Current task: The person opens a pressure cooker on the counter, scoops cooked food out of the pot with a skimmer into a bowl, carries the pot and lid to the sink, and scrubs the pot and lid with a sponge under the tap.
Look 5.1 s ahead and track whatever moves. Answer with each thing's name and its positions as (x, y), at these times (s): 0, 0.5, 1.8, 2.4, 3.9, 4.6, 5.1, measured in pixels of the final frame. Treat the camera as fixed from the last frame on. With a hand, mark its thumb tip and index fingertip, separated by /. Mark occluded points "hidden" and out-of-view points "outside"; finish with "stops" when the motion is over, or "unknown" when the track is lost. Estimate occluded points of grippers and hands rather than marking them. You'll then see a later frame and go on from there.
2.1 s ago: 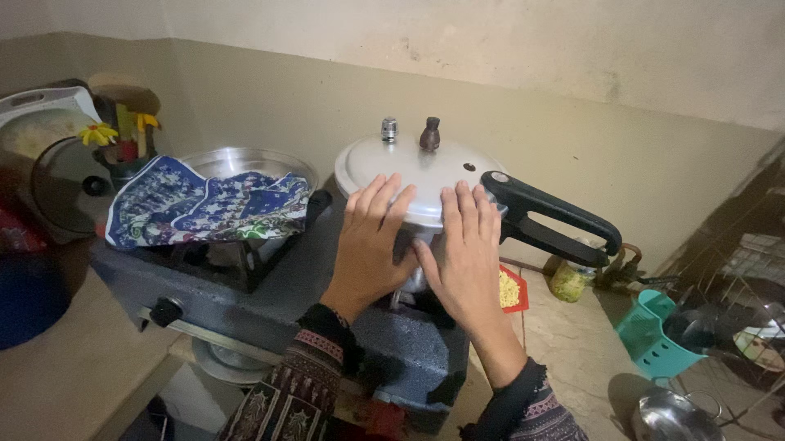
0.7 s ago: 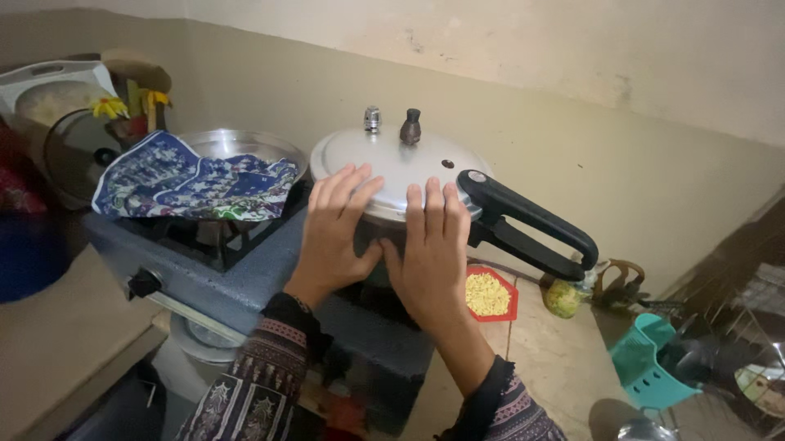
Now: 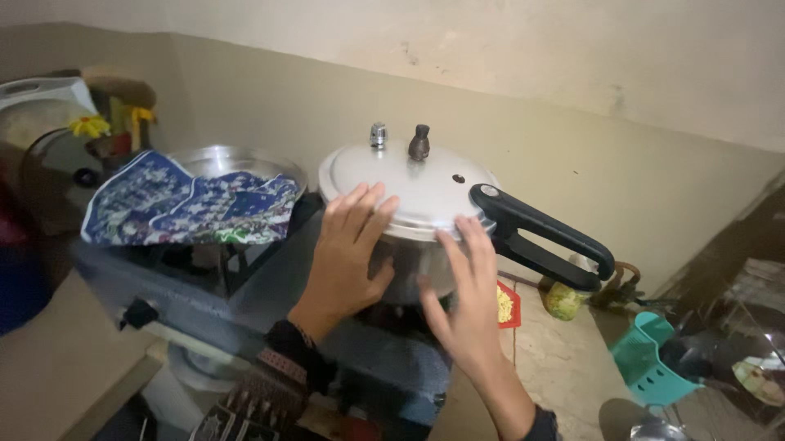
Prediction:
aluminium pressure cooker pot: (408, 257) (405, 254) (418, 310) (476, 377) outside outside outside
pressure cooker lid with black handle: (407, 187) (414, 184) (438, 233) (526, 286) (584, 410) (592, 424) (586, 421)
dark pressure cooker whistle weight: (420, 143) (429, 139) (466, 178) (581, 235) (596, 374) (607, 389) (602, 391)
left hand: (389, 259)/(396, 201) (376, 246)/(343, 187) (421, 318)/(365, 218) (468, 377)/(437, 272) outside/(523, 388) outside/(532, 398) outside/(573, 421)
right hand: (422, 278)/(442, 232) (526, 257)/(507, 250) (612, 275)/(585, 262) (770, 406)/(727, 371) outside/(650, 436) outside outside

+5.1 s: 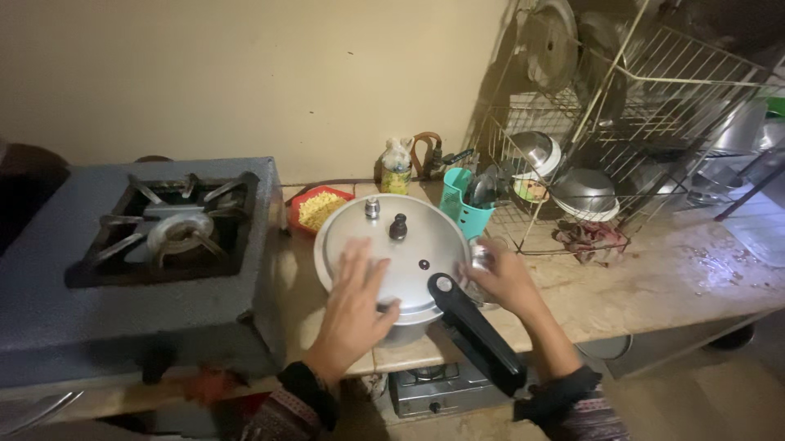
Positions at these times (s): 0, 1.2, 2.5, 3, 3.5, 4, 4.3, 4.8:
aluminium pressure cooker pot: (395, 312) (368, 292) (368, 266) stops
pressure cooker lid with black handle: (392, 255) (387, 246) (360, 221) stops
dark pressure cooker whistle weight: (397, 228) (437, 232) (644, 280) (671, 251) (652, 235) (672, 236) (686, 237) (686, 237)
left hand: (397, 300)/(384, 259) (429, 300)/(421, 255) (653, 334)/(645, 289) (676, 298)/(675, 268) (667, 275)/(667, 265) (666, 270)/(658, 254) (680, 250)/(665, 235) (624, 257)/(614, 248)
right hand: (461, 268)/(480, 239) (444, 236)/(448, 221) (644, 279)/(644, 270) (671, 252)/(671, 246) (643, 236)/(646, 233) (640, 230)/(637, 230) (634, 225)/(627, 226) (578, 237)/(565, 238)

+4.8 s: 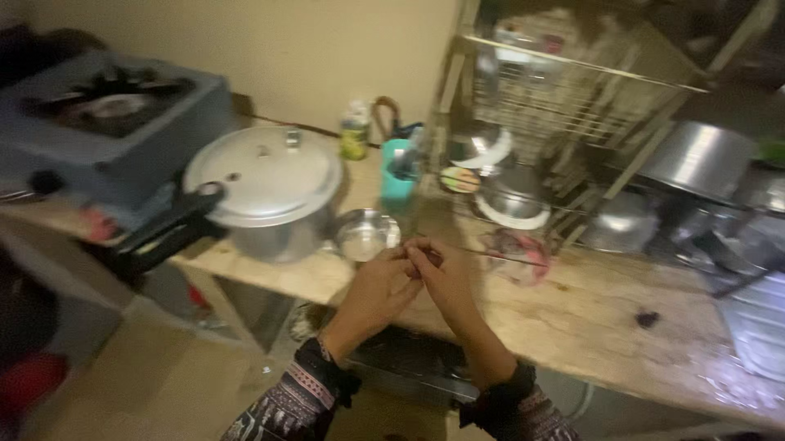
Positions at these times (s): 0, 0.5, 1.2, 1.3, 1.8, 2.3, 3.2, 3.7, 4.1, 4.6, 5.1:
aluminium pressure cooker pot: (272, 223) (298, 226) (288, 225) (282, 227) (274, 233) (289, 227) (282, 229) (282, 225) (277, 210) (261, 202) (261, 202)
pressure cooker lid with black handle: (263, 172) (295, 179) (287, 183) (281, 182) (276, 185) (282, 180) (276, 178) (278, 172) (289, 138) (341, 177) (420, 234)
left hand: (423, 281)/(426, 271) (244, 246)/(228, 215) (218, 251)/(210, 239) (226, 264)/(216, 248) (283, 269)/(297, 273) (279, 267)/(282, 266) (287, 256)/(270, 251) (288, 262)/(273, 256) (279, 254)/(249, 250) (284, 221)/(300, 211) (403, 290)/(402, 276)
right hand: (414, 252)/(408, 250) (264, 250)/(262, 242) (236, 247)/(247, 238) (238, 249)/(254, 235) (254, 271)/(276, 233) (304, 253)/(305, 207) (308, 239)/(311, 201) (308, 222)/(312, 220) (321, 209)/(321, 195) (381, 287)/(387, 266) (478, 383)/(485, 347)

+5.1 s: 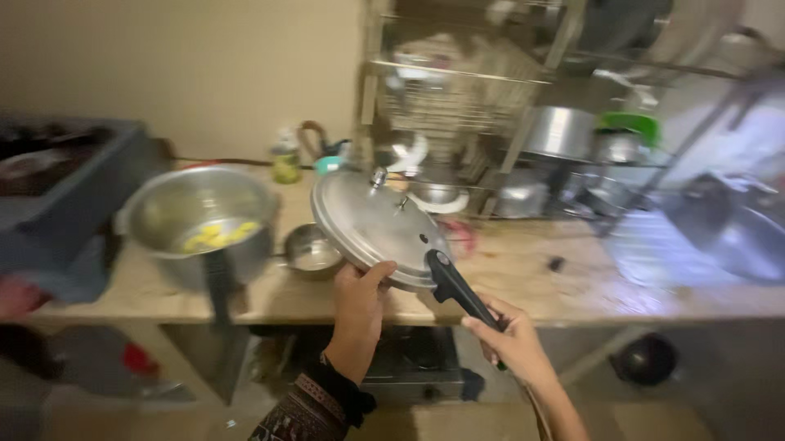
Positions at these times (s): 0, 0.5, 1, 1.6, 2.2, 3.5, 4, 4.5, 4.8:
pressure cooker lid with black handle: (380, 228) (555, 264) (651, 235) (699, 241) (721, 222) (721, 221) (717, 223) outside outside
left hand: (389, 264)/(383, 254) (545, 292)/(540, 285) (664, 285)/(656, 267) (679, 301)/(675, 280) (670, 290)/(674, 266) (673, 291)/(676, 272) (673, 286)/(663, 271) (639, 216)/(631, 207) (612, 215)/(598, 199)
right hand: (466, 322)/(463, 296) (586, 362)/(602, 353) (651, 361)/(660, 358) (687, 331)/(688, 347) (703, 297)/(695, 305) (698, 290)/(703, 275) (677, 287)/(699, 274) (607, 220)/(601, 192) (553, 211)/(550, 175)

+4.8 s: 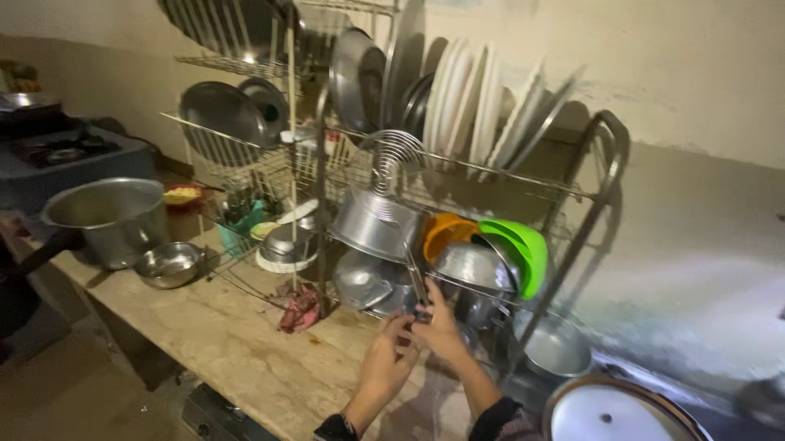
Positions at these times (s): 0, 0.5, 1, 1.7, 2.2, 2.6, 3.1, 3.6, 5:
aluminium pressure cooker pot: (110, 222) (110, 222) (110, 222) (110, 222) (110, 222) (118, 228) (138, 223) (152, 223) (151, 219)
spiral wire skimmer: (390, 178) (383, 169) (235, 231) (59, 192) (20, 180) (28, 176) (28, 163) (30, 165) (10, 158)
left hand: (419, 345)/(412, 318) (379, 331)/(381, 309) (281, 323)/(288, 310) (122, 289)/(121, 268) (19, 265)/(16, 255) (60, 284)/(48, 275) (72, 258)/(76, 262) (92, 260)/(94, 265) (83, 273)/(80, 278)
right hand: (415, 326)/(428, 281) (396, 289)/(403, 290) (309, 350)/(319, 335) (161, 308)/(162, 301) (121, 271)/(120, 276) (135, 267)/(135, 272) (130, 265)/(141, 270) (130, 259)/(146, 265) (127, 236)/(142, 231)

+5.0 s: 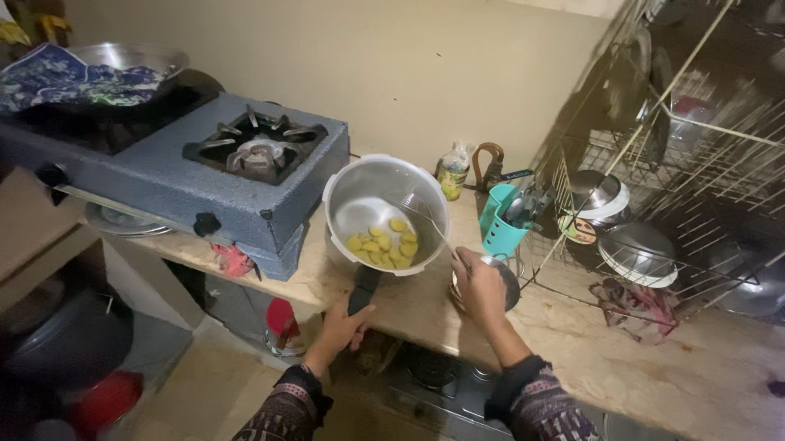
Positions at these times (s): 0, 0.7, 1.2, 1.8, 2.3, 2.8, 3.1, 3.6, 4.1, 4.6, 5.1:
aluminium pressure cooker pot: (386, 217) (397, 222) (404, 223) (406, 223) (405, 219) (395, 216) stops
spiral wire skimmer: (411, 208) (400, 242) (398, 244) (405, 237) (402, 242) (377, 236) (375, 218) (390, 217) (400, 228) (417, 223) (419, 234)
left hand: (373, 309)/(364, 313) (374, 316)/(368, 315) (375, 318)/(372, 301) (377, 318)/(373, 301) (381, 313)/(375, 302) (370, 313)/(364, 307) (367, 314)/(361, 297) (365, 314)/(357, 294) (368, 314)/(361, 297) (375, 306)/(366, 309) (381, 310)/(374, 307)
right hand: (454, 261)/(457, 249) (453, 267)/(453, 255) (451, 268)/(451, 260) (477, 248)/(479, 240) (453, 274)/(459, 291) (409, 270)/(406, 280) (409, 250)/(398, 259) (423, 254)/(418, 264) (439, 272)/(437, 284) (460, 277)/(458, 289) (469, 288)/(467, 302)

